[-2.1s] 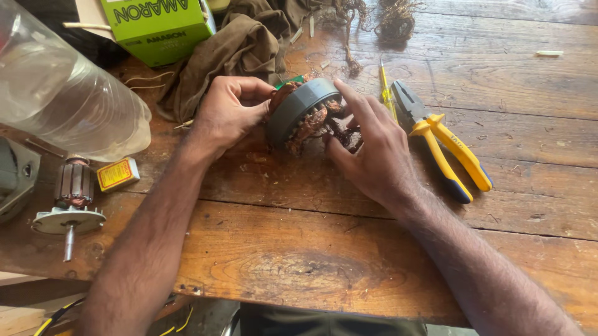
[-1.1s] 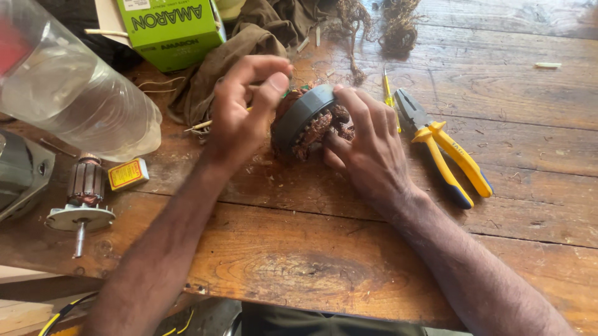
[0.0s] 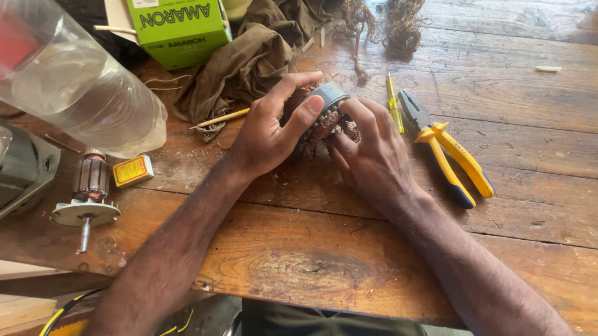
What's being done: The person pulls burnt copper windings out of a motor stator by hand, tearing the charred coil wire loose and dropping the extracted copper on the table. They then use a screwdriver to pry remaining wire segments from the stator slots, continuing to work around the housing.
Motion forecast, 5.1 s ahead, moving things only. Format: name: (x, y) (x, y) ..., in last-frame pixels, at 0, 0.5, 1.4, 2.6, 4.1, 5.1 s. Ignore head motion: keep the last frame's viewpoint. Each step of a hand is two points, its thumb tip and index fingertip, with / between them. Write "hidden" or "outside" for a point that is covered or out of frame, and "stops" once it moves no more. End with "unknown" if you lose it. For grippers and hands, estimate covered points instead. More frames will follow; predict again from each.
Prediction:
grey motor stator with copper windings: (318, 118) (316, 114) (320, 113) (321, 112) (327, 112) (334, 114)
left hand: (317, 104)/(320, 77) (313, 99)/(318, 74) (318, 97)/(320, 73) (334, 125)/(334, 74) (341, 126)/(338, 75) (346, 122)/(343, 78)
right hand: (322, 147)/(330, 123) (329, 136)/(325, 121) (334, 127)/(329, 121) (329, 140)/(336, 123) (336, 138)/(340, 120) (340, 133)/(350, 127)

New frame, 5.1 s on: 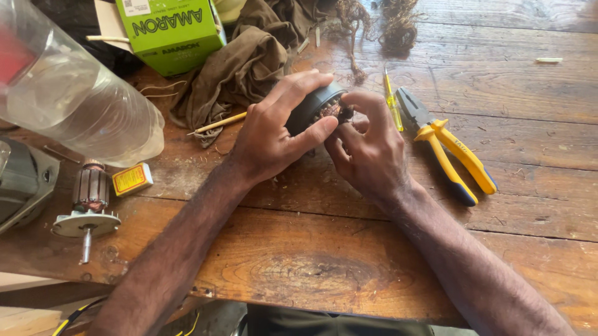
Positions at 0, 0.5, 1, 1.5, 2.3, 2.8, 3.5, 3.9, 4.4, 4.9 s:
grey motor stator with copper windings: (318, 112) (312, 113) (314, 119) (317, 116) (314, 111) (317, 110) (314, 112) (316, 111) (326, 104) (325, 102)
yellow-handled pliers: (431, 131) (431, 131) (431, 135) (343, 208) (312, 187) (315, 182) (322, 179) (322, 171) (345, 158) (335, 146)
left hand: (329, 120)/(325, 76) (319, 121)/(317, 78) (313, 118)/(322, 88) (312, 110)/(320, 84) (315, 108)/(323, 80) (317, 106)/(325, 80) (315, 107)/(323, 79) (322, 109)/(323, 78) (343, 112)/(335, 71) (343, 111)/(335, 67)
right hand: (326, 131)/(335, 125) (392, 145)/(405, 131) (450, 165)/(458, 173) (377, 270)/(353, 256) (354, 238)/(319, 218) (355, 232)/(323, 206) (355, 227)/(333, 210) (356, 213)/(347, 204) (368, 188)/(379, 189) (357, 178)/(360, 178)

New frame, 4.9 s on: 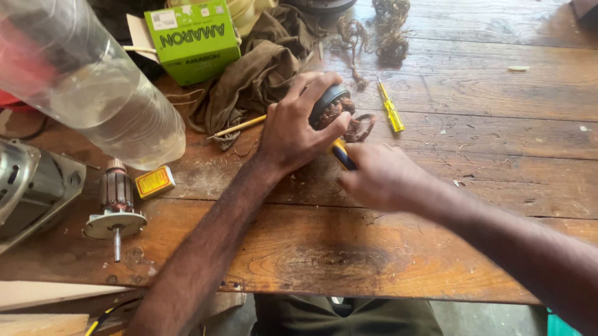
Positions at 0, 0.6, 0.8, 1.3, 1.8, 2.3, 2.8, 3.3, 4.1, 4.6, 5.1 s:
grey motor stator with copper windings: (329, 108) (328, 103) (332, 106) (330, 106) (330, 104) (335, 108) (363, 109) (371, 115) (376, 114) (375, 123) (361, 135)
yellow-handled pliers: (338, 147) (400, 160) (455, 138) (469, 104) stops
large tangled clump of copper wire: hidden hidden hidden hidden hidden hidden (328, 105) (324, 111) (287, 62) (300, 73) (288, 59)
left hand: (345, 116)/(336, 78) (342, 109)/(336, 76) (338, 95)/(341, 76) (338, 95)/(329, 80) (338, 96)/(331, 74) (324, 92)/(329, 73) (360, 118)/(338, 86) (352, 118)/(337, 106) (286, 52)/(282, 50) (283, 69)/(290, 57) (283, 72)/(274, 39)
right hand: (357, 175)/(359, 176) (418, 208)/(400, 194) (443, 185)/(449, 172) (375, 157)/(377, 121) (349, 135)/(348, 118) (355, 126)/(362, 106) (394, 102)/(366, 101) (398, 99)/(373, 104) (396, 104)/(380, 108) (396, 117)/(397, 144) (376, 138)/(407, 172)

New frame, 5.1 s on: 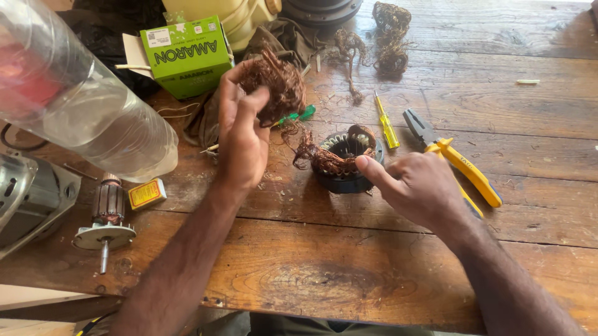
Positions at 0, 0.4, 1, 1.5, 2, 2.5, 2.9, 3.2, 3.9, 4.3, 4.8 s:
grey motor stator with copper windings: (349, 161) (361, 171) stops
large tangled clump of copper wire: (275, 86) (331, 98) (403, 133) (403, 63) (412, 69) stops
twisted strand of copper winding: (306, 149) (318, 163) (318, 163) (317, 146) (321, 144) (317, 152) (385, 123) (393, 114) (408, 109) (410, 111) (397, 112)
left hand: (267, 101)/(258, 69) (310, 122)/(304, 68) (349, 167)/(328, 109) (334, 152)/(311, 140) (334, 168)/(321, 173) (332, 159)/(337, 159) (358, 191)/(348, 159) (365, 205)/(351, 174) (371, 205)/(351, 179) (373, 206)/(360, 183) (359, 202)/(357, 183)
right hand: (363, 165)/(398, 200) (362, 166)/(400, 120) (374, 157)/(409, 119) (473, 104)/(542, 59) (445, 110)/(466, 88) (339, 190)/(347, 156) (380, 155)/(377, 157) (394, 142)/(387, 149) (418, 125)/(410, 134) (426, 136)/(412, 114) (405, 133)/(394, 118)

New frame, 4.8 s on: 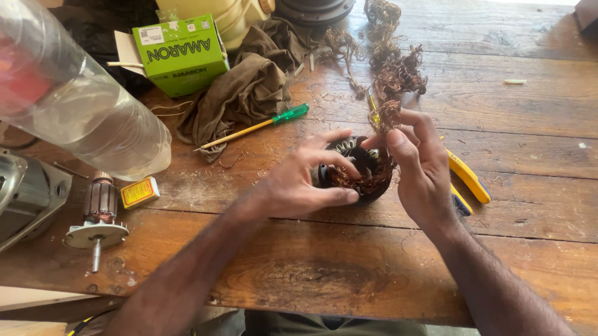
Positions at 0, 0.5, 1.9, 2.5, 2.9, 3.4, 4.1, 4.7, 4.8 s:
grey motor stator with copper windings: (356, 171) (359, 171) (354, 172) (355, 172) (354, 170) (357, 170) (362, 183) (316, 135) (316, 133)
twisted strand of copper winding: (389, 114) (381, 115) (405, 116) (408, 117) (407, 122) (382, 111) (390, 120) (408, 135) (414, 138)
left hand: (352, 202)/(350, 184) (360, 179)/(357, 169) (359, 204)/(353, 179) (360, 195)/(356, 182) (361, 192)/(356, 182) (349, 192)/(362, 164) (346, 175)/(330, 162) (327, 148)/(315, 106) (332, 145)/(316, 107)
right hand: (396, 134)/(386, 120) (388, 139)/(383, 117) (381, 152)/(377, 131) (378, 152)/(374, 132) (375, 178)/(376, 130) (369, 179)/(366, 133) (381, 152)/(396, 161) (383, 143)/(410, 95) (423, 121)/(453, 72)

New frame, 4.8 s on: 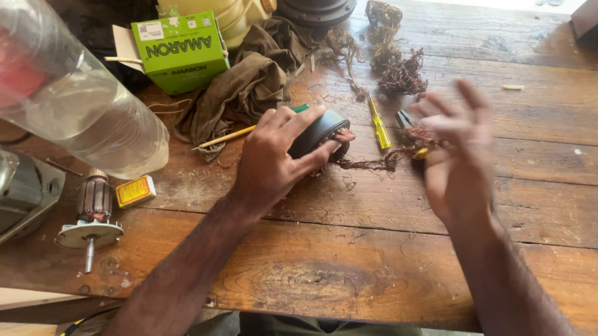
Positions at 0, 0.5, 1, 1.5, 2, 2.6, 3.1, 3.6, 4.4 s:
grey motor stator with copper windings: (319, 135) (322, 142) (320, 142) (323, 143) (321, 144) (326, 151) (323, 151) (333, 154) (335, 146)
twisted strand of copper winding: (419, 142) (409, 169) stops
left hand: (334, 148)/(319, 109) (311, 128)/(301, 128) (314, 129)/(309, 143) (309, 129)/(313, 135) (306, 135)/(314, 135) (319, 151)/(324, 146) (317, 151)/(320, 155) (323, 165)/(307, 164) (325, 161)/(311, 159)
right hand: (427, 125)/(456, 77) (332, 196)/(326, 175) (326, 189)/(333, 151) (323, 196)/(320, 150) (329, 188)/(328, 145) (324, 192)/(329, 162) (315, 191)/(315, 169) (312, 188)/(317, 182) (321, 179)/(320, 173)

